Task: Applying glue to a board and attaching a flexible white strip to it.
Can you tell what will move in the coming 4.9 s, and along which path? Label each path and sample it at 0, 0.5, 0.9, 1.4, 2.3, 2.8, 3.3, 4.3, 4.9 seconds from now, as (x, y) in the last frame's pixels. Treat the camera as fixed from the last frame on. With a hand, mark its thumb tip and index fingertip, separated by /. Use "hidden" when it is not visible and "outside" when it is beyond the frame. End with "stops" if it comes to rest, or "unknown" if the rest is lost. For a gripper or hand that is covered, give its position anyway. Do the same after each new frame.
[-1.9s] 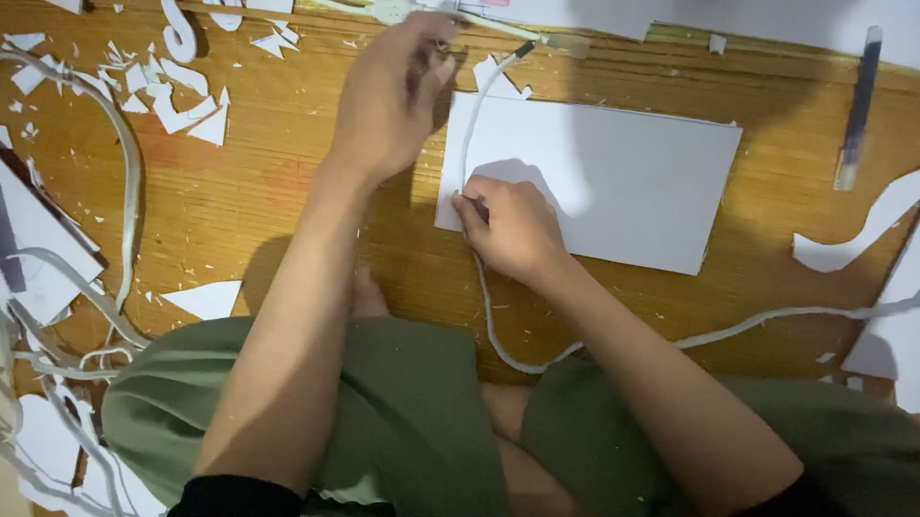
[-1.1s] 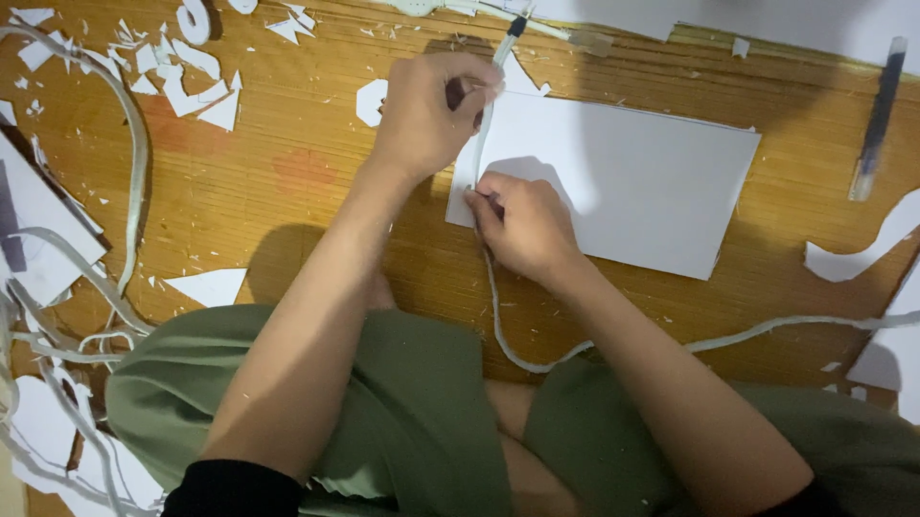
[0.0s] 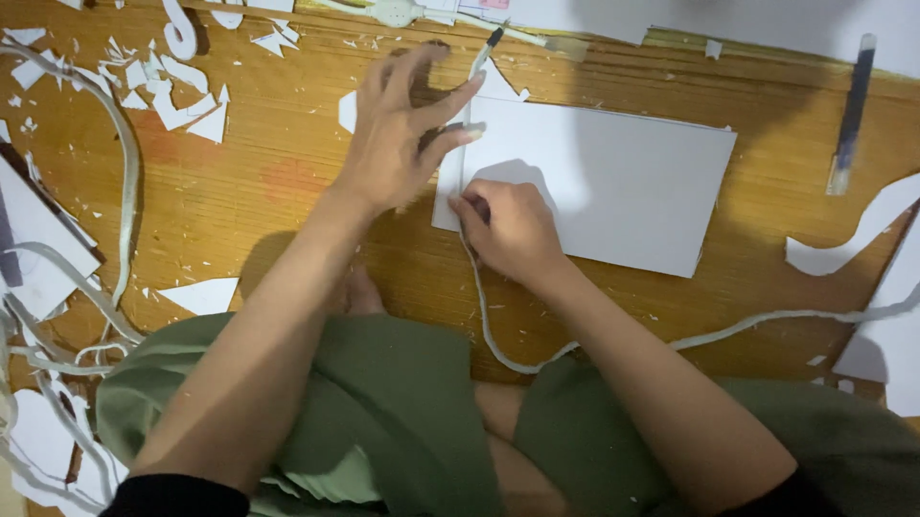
translucent 502 glue bottle: hidden outside outside outside (614, 184) (608, 192) (602, 178) (584, 178) (580, 197)
left hand: (478, 130)/(485, 87) (471, 138)/(475, 84) (474, 143)/(481, 82) (477, 144)/(481, 82) (485, 144)/(487, 80) (489, 142)/(491, 80) (491, 144)/(491, 79) (486, 144)/(495, 77) (491, 134)/(495, 78)
right hand: (457, 203)/(464, 225) (454, 205)/(465, 223) (455, 204)/(464, 224) outside (602, 208)/(630, 150) (585, 227)/(610, 177) (590, 196)/(620, 147) (573, 200)/(597, 152) (572, 216)/(586, 167)

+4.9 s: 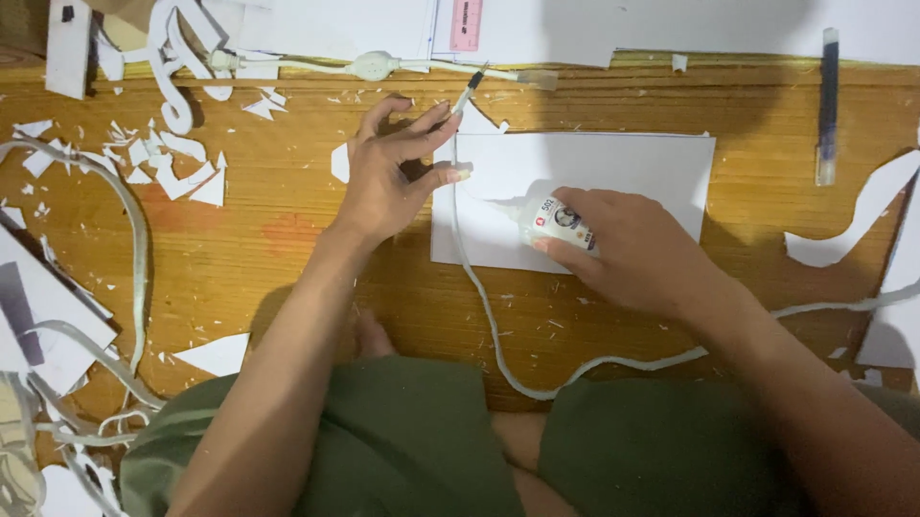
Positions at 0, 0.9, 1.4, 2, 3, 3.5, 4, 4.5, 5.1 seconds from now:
translucent 502 glue bottle: (559, 223) (570, 195) (569, 184) (559, 221) (699, 98) (663, 110) (621, 150) (554, 207) (542, 246)
left hand: (467, 173)/(463, 122) (467, 176)/(460, 123) (468, 175)/(463, 124) (465, 175)/(462, 124) (461, 183)/(457, 127) (453, 169)/(455, 121) (461, 180)/(453, 126) (457, 235)/(428, 235) (445, 237)/(433, 225)
right hand: (550, 243)/(561, 193) (553, 199)/(572, 169) (551, 191)/(575, 162) (547, 226)/(562, 193) (679, 134)/(708, 62) (638, 147)/(681, 79) (597, 195)/(627, 115) (528, 233)/(559, 180) (520, 270)/(546, 215)

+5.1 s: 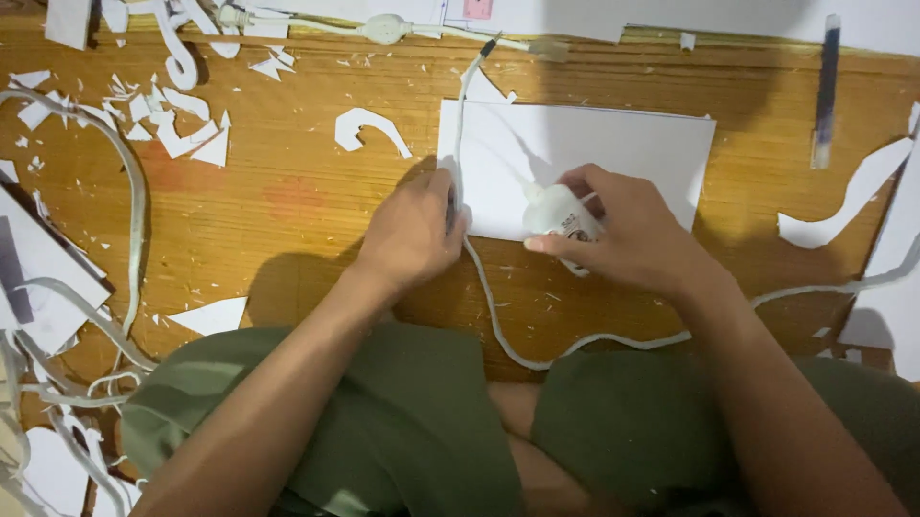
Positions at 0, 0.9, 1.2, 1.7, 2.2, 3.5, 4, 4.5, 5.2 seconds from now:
translucent 502 glue bottle: (561, 224) (554, 218) (548, 222) (544, 248) (550, 221) (547, 213) (537, 251) (617, 178) (730, 61)
left hand: (459, 210)/(446, 198) (456, 213)/(447, 207) (457, 215)/(447, 212) (457, 215)/(448, 222) (452, 213)/(447, 226) (452, 217)/(448, 229) (447, 217)/(448, 229) (455, 207)/(454, 205) (464, 202)/(447, 115)
right hand: (539, 247)/(566, 192) (529, 237)/(561, 201) (529, 244)/(562, 205) (537, 268)/(562, 218) (540, 240)/(573, 199) (541, 223)/(577, 185) (537, 272)/(559, 219) (598, 202)/(631, 156) (691, 77)/outside

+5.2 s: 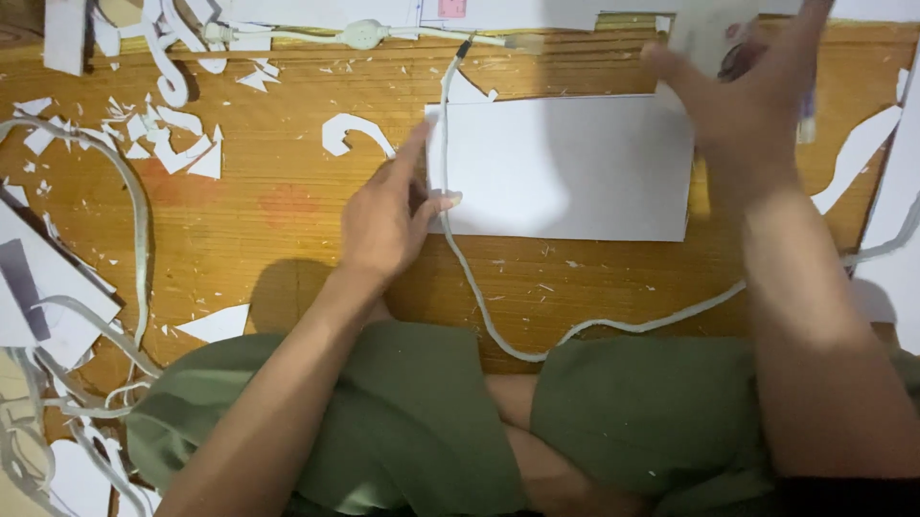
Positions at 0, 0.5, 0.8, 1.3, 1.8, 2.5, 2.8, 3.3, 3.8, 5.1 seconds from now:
flexible white strip with a black tip: (533, 358) (531, 360) (528, 360) (527, 361) (596, 286) (595, 245) (592, 237) (598, 205) (631, 177) (575, 241)
translucent 502 glue bottle: (707, 43) (693, 43) (684, 49) (675, 58) stops
left hand: (445, 205)/(421, 119) (445, 202)/(452, 145) (452, 212)/(452, 135) (453, 214)/(449, 141) (449, 231)/(449, 142) (447, 225)/(450, 145) (380, 258)/(362, 187) outside/(51, 283) outside/(67, 296) (429, 255)/(425, 239)
right hand: (661, 64)/outside (631, 72)/(707, 15) (637, 92)/(735, 6) (476, 311)/(496, 281) (514, 263)/(506, 248) (528, 227)/(533, 226) (524, 224)/(533, 227) (542, 203)/(550, 192) (614, 185)/(621, 181) (508, 244)/(524, 237)

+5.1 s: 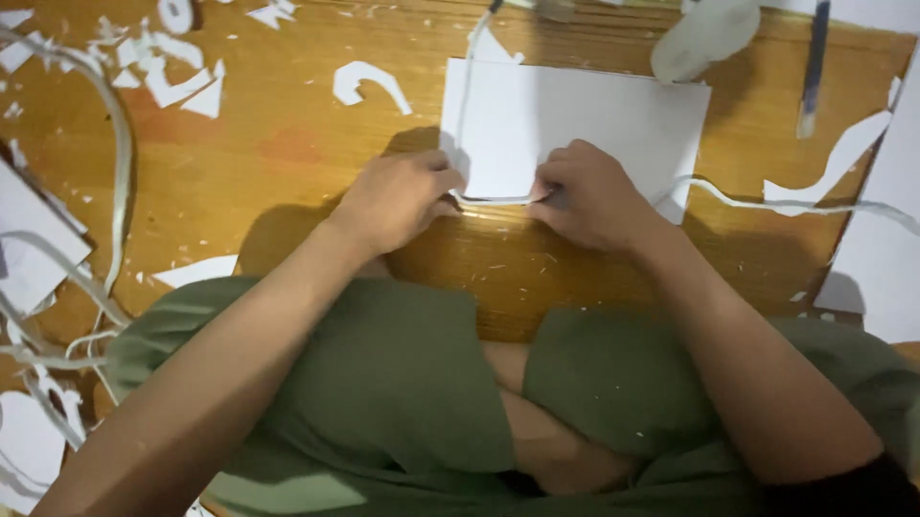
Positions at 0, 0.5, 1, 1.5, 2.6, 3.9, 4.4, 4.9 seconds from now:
flexible white strip with a black tip: (597, 213) (597, 238) (597, 247) (594, 247) (596, 238) (599, 237) (597, 237) (595, 247)
left hand: (450, 210)/(448, 194) (459, 200)/(457, 192) (462, 200)/(469, 178) (467, 192)/(456, 191) (473, 192)/(467, 179) (517, 217)/(508, 170) (519, 257)/(510, 201) (518, 253)/(512, 194)
right hand: (529, 209)/(546, 204) (517, 217)/(549, 214) (507, 220)/(545, 206) (524, 202)/(531, 209) (536, 204)/(544, 212) (534, 205)/(550, 217) (530, 206)/(549, 214) (681, 165)/(726, 160)

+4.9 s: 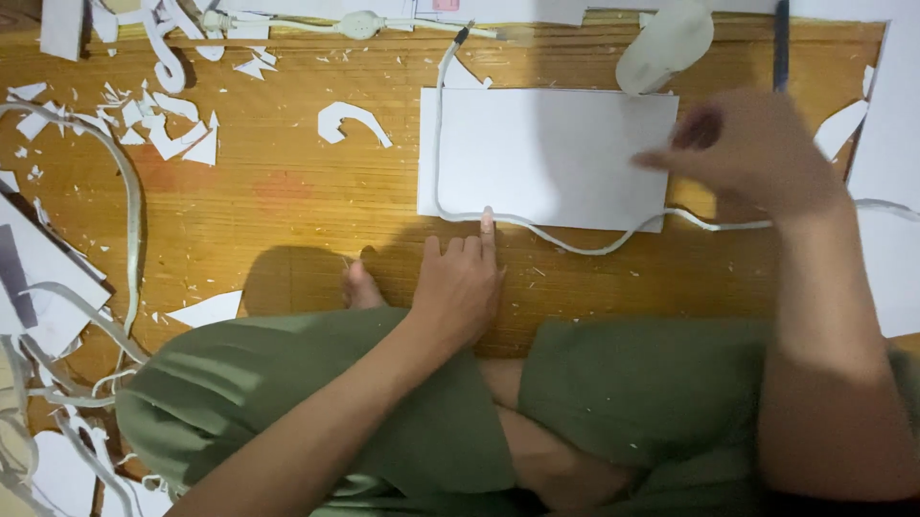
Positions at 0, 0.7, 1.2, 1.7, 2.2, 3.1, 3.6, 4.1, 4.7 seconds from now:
translucent 502 glue bottle: (664, 47) (578, 146) (557, 169) (561, 184) (560, 171) (564, 159) (593, 156) (631, 143) (697, 43)
left hand: (500, 263)/(485, 207) (508, 269)/(482, 206) (513, 273)/(484, 209) stops
right hand: (640, 159)/(686, 148) (568, 183)/(580, 109) (541, 198)/(554, 140) (556, 211)/(551, 154) (561, 203)/(553, 143) (560, 194)/(561, 131) (592, 189)/(590, 131) (634, 184)/(629, 122) (684, 56)/outside

